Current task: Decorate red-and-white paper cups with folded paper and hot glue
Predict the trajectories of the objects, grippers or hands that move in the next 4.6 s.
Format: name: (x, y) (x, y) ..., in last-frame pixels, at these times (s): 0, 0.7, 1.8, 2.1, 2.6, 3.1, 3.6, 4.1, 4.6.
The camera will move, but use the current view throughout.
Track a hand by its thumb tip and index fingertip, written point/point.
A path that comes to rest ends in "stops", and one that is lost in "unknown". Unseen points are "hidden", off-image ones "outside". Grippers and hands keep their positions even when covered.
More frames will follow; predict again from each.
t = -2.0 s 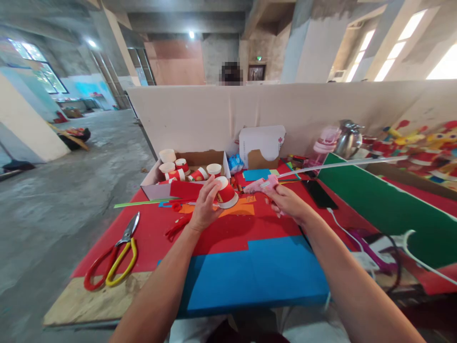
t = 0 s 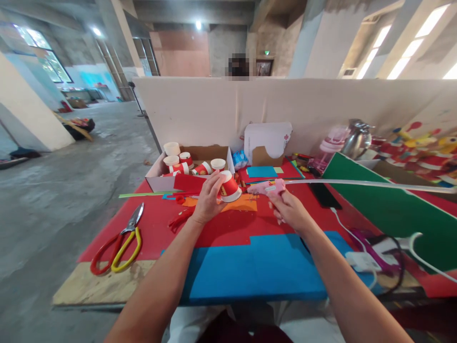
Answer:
pink hot glue gun: (270, 190) (270, 191) (269, 191) (268, 195) (266, 197) (258, 199) (255, 200) (257, 200) (258, 198)
right hand: (266, 192)/(272, 202) (265, 193)/(273, 203) (265, 195)/(270, 203) (264, 199)/(270, 208) (263, 202)/(262, 206) (257, 205)/(257, 205) (253, 206)/(254, 205) (256, 206)/(256, 201) (257, 205)/(258, 199)

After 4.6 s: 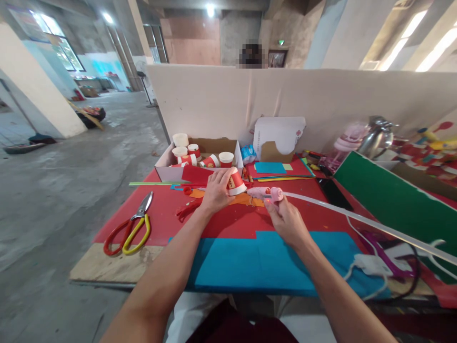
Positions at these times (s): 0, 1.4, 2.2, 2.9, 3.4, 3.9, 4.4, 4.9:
red-and-white paper cup with lid: (236, 182) (237, 181) (231, 179) (239, 187) (241, 190) stops
pink hot glue gun: (268, 194) (273, 192) (280, 188) (275, 190) (263, 199) (265, 195) (267, 194) (271, 191)
left hand: (234, 192)/(235, 168) (237, 191)/(236, 168) (238, 186)/(226, 165) (229, 179)/(242, 185) (234, 181)/(245, 188) stops
right hand: (266, 201)/(267, 195) (271, 198)/(271, 197) (277, 190)/(277, 197) (273, 199)/(272, 199) (261, 209)/(260, 200) (264, 204)/(262, 197) (266, 202)/(265, 198) (272, 198)/(271, 197)

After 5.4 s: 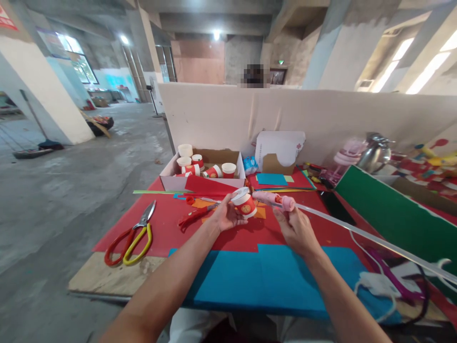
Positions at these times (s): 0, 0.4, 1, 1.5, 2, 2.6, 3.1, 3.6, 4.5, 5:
red-and-white paper cup with lid: (243, 203) (245, 203) (245, 204) (245, 205) (245, 204) (245, 205) (244, 205) (244, 205) (239, 197) (237, 192)
pink hot glue gun: (276, 201) (278, 200) (277, 200) (281, 198) (283, 197) (282, 197) (280, 201) (279, 201) (292, 201) (298, 204)
left hand: (236, 193)/(247, 201) (236, 193)/(248, 201) (237, 194)/(248, 203) (238, 194)/(248, 204) (237, 194)/(249, 205) (237, 194)/(248, 205) (236, 193)/(247, 204) (237, 193)/(248, 204) (236, 194)/(239, 191) (241, 200)/(231, 181)
right hand: (275, 210)/(274, 208) (276, 209)/(275, 208) (277, 208)/(278, 211) (279, 205)/(280, 207) (279, 203)/(278, 206) (279, 205)/(277, 205) (276, 209)/(276, 213) (277, 209)/(276, 212) (287, 207)/(287, 209) (292, 204)/(291, 209)

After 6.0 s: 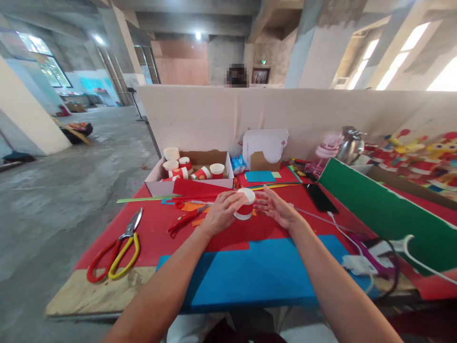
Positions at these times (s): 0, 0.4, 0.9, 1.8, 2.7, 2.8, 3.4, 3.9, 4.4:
red-and-white paper cup with lid: (244, 203) (257, 219) (252, 212) (241, 207) (234, 202) stops
pink hot glue gun: (288, 205) (288, 205) (288, 205) hidden (274, 193) (273, 192) (254, 194) stops
left hand: (237, 211)/(248, 201) (248, 221)/(258, 215) (239, 209)/(240, 188) (244, 220)/(238, 185) (236, 209)/(231, 179) stops
right hand: (263, 186)/(254, 195) (261, 204)/(254, 208) (251, 215)/(263, 189) unknown

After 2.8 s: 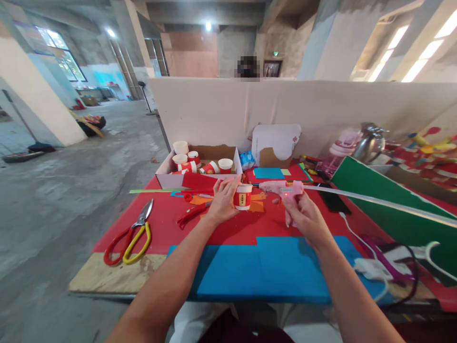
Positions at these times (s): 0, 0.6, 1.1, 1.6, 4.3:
pink hot glue gun: (285, 190) (265, 191) (265, 191) (266, 191) (292, 188)
right hand: (282, 196)/(280, 199) (264, 200)/(266, 197) (264, 200)/(266, 196) (265, 200)/(267, 194) (288, 195)/(287, 198)

